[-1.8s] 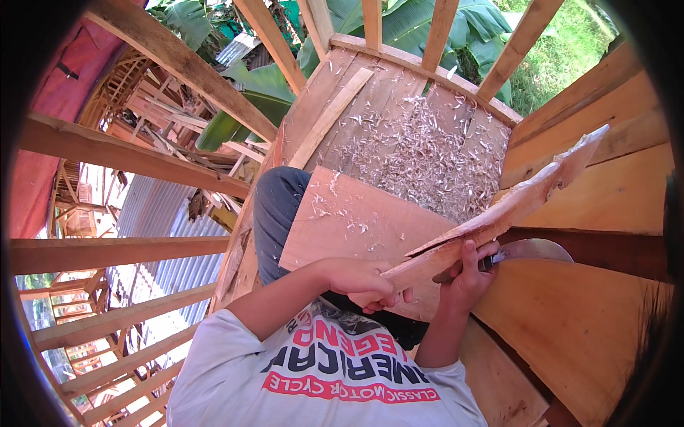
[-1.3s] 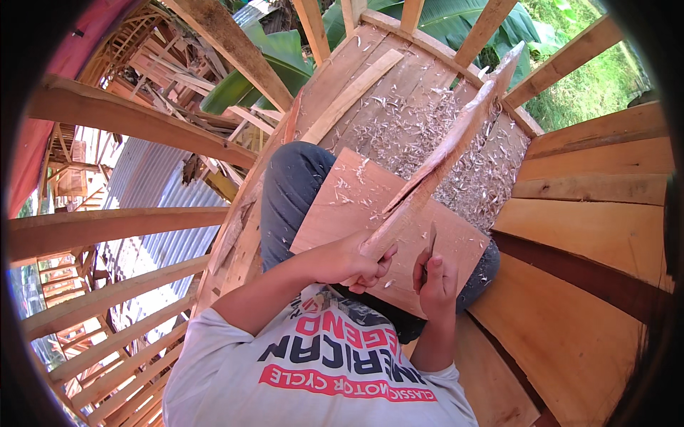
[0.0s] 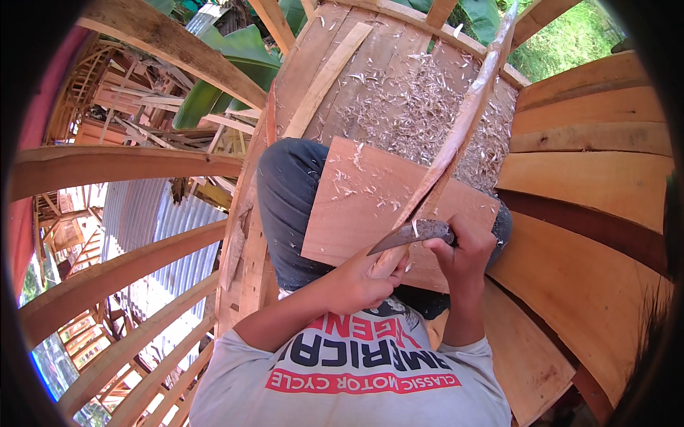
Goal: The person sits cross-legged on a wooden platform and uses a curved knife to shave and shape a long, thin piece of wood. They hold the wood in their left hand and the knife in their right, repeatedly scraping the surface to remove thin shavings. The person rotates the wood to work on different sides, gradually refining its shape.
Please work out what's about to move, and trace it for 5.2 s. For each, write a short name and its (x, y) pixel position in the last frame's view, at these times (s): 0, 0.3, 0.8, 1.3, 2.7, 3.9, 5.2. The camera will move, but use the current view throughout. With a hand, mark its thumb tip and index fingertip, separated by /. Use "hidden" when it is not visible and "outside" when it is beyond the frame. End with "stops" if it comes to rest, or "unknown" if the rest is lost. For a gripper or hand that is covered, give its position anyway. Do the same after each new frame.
long pointed piece of wood: (449, 158) (443, 153) (420, 140) (427, 153) (428, 163) (329, 144) (382, 212)
curved knife: (419, 232) (456, 193) (403, 235) (397, 239) (409, 228) (476, 229) (545, 214)
left hand: (398, 287)/(401, 269) (390, 299)/(400, 280) (369, 278)/(389, 251) (385, 287)/(397, 264) (380, 297)/(396, 272) (433, 251)/(432, 216) (338, 229)/(332, 190)
right hand: (414, 241)/(450, 236) (464, 198)/(477, 214) (400, 247)/(422, 252) (392, 251)/(429, 246) (402, 243)/(439, 243) (439, 259)/(422, 251) (523, 245)/(501, 232)

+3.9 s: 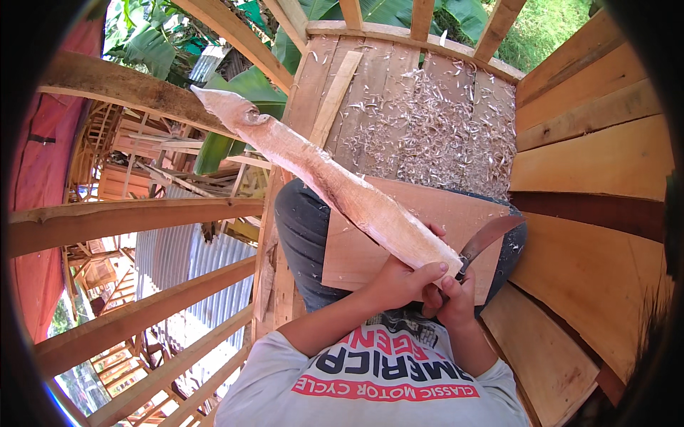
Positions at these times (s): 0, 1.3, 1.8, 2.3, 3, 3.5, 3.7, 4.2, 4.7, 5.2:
long pointed piece of wood: (331, 181) (387, 238) (360, 263) (362, 258) (366, 263) (369, 268) (367, 270) (373, 264) (366, 258) (376, 273)
curved knife: (481, 240) (551, 211) (443, 240) (390, 266) (406, 257) (424, 253) (401, 259) (404, 264) (434, 237) (416, 250)
left hand: (440, 267)/(438, 234) (350, 257)/(340, 223) (344, 302)/(322, 292) (345, 310)/(328, 302) (348, 311)/(335, 298) (349, 313)/(336, 299) (350, 312)/(336, 295) (350, 312)/(338, 297) (348, 309)/(336, 296) (354, 315)/(340, 300)
right hand: (446, 274)/(432, 268) (532, 247)/(510, 238) (444, 254)/(450, 273) (395, 276)/(420, 283) (410, 265)/(442, 267) (430, 264)/(457, 273) (402, 271)/(431, 275) (418, 268)/(447, 274) (446, 237)/(470, 244) (431, 249)/(458, 257)

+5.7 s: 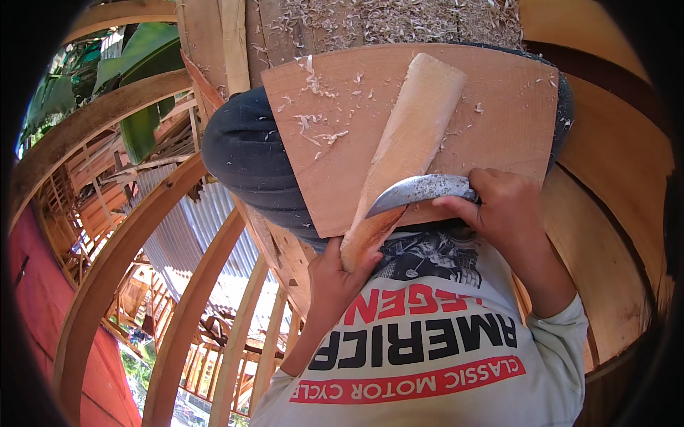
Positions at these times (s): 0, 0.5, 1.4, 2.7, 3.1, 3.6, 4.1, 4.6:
curved knife: (430, 188) (444, 162) (449, 153) (532, 83) (460, 140) (429, 180) (469, 115) (489, 96)
right hand: (441, 201)/(480, 193) (450, 176)/(492, 166) (452, 171)/(498, 162) (521, 112)/(552, 133) (462, 164)/(508, 156) (443, 183)/(490, 173) (473, 147)/(513, 153) (485, 131)/(517, 139)

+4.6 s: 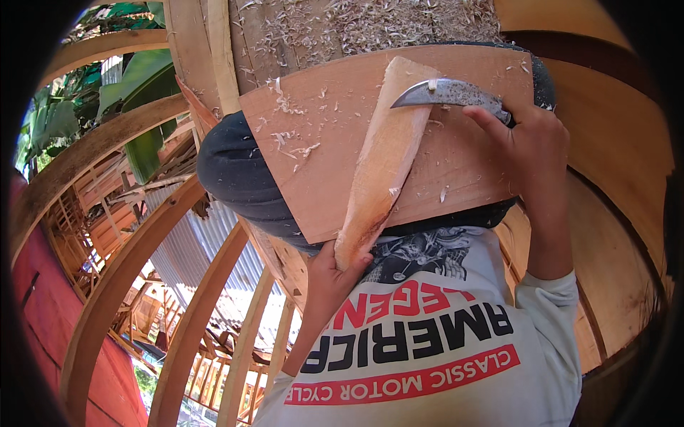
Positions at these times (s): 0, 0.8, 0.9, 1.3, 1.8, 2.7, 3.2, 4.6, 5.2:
long pointed piece of wood: (378, 184) (369, 190) (370, 184) (368, 184) (365, 185) (376, 187) (361, 181) (395, 197) (393, 189)
curved knife: (457, 93) (401, 165) (442, 94) (499, 56) (404, 188) (425, 174) (457, 116) (450, 141) (556, 54)
left hand: (369, 255)/(353, 239) (366, 256)/(351, 239) (366, 257)/(351, 242) (365, 257)/(351, 244) (365, 262)/(356, 249) (375, 263)/(358, 244) (373, 256)/(355, 237) (383, 260)/(358, 234) (379, 263)/(360, 238)
right hand: (455, 127)/(492, 131) (434, 148)/(473, 147) (450, 125)/(486, 131) (506, 89)/(523, 108) (422, 206)/(461, 194) (438, 190)/(481, 176) (485, 114)/(516, 116) (466, 162)/(500, 167) (563, 80)/(567, 108)

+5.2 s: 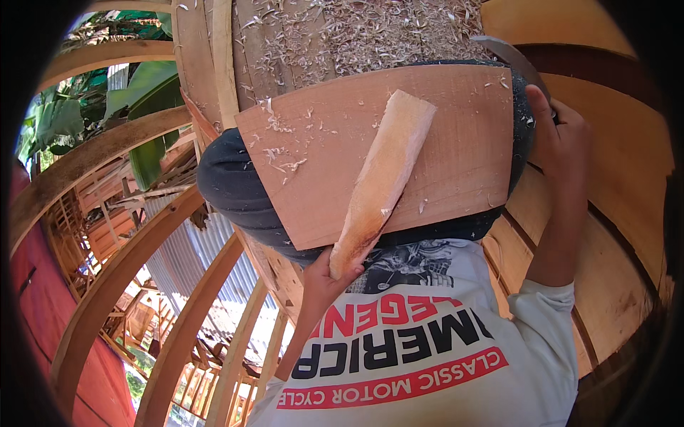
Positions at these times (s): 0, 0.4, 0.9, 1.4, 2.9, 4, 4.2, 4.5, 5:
long pointed piece of wood: (374, 197) (347, 193) (313, 170) (328, 151) (326, 202) (357, 205) (383, 219) (364, 203) (371, 198)
curved knife: (518, 62) (396, 119) (420, 117) (432, 113) (479, 100) (376, 148) (451, 21) (411, 149) (377, 163)
left hand: (360, 264)/(344, 243) (347, 266)/(342, 253) (336, 271)/(325, 259) (349, 248)/(316, 214) (323, 236)/(297, 239) (351, 259)/(353, 257) (357, 264)/(355, 260) (351, 255)/(352, 252) (352, 259)/(359, 254)
right hand: (522, 86)/(534, 113) (406, 147)/(425, 136) (413, 149)/(427, 153) (437, 131)/(445, 140) (447, 108)/(468, 131) (383, 160)/(421, 146) (460, 39)/(493, 66) (416, 167)/(446, 166) (401, 182)/(422, 173)

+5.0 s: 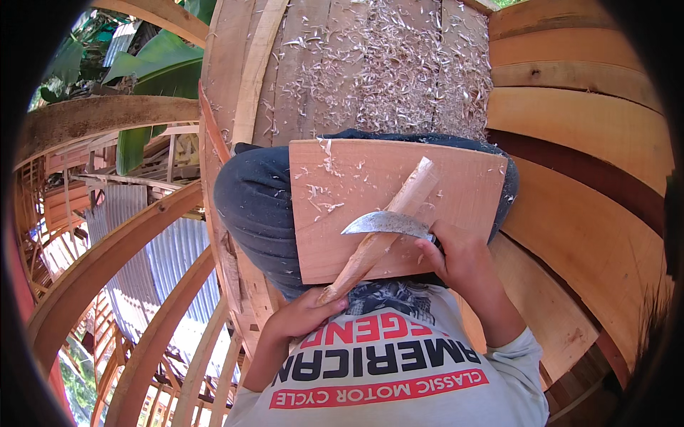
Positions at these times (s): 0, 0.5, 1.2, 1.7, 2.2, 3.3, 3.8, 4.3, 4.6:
long pointed piece of wood: (369, 251) (373, 257) (376, 256) (373, 254) (371, 257) (379, 268) (363, 266) (370, 263) (375, 262)
curved knife: (395, 223) (451, 190) (416, 229) (428, 196) (407, 227) (496, 154) (442, 234) (442, 229) (462, 215)
left hand: (345, 307)/(346, 301) (348, 302)/(345, 304) (351, 300)/(347, 303) (355, 301)/(345, 307) (354, 304)/(344, 306) (353, 313)/(345, 308) (342, 320)/(316, 310) (346, 320)/(324, 309) (353, 321)/(328, 309)
right hand: (417, 246)/(433, 239) (458, 215)/(474, 225) (437, 240)/(460, 248) (440, 214)/(462, 219) (423, 244)/(446, 245) (498, 181)/(503, 203) (452, 253)/(466, 265) (453, 246)/(478, 253) (470, 235)/(492, 246)

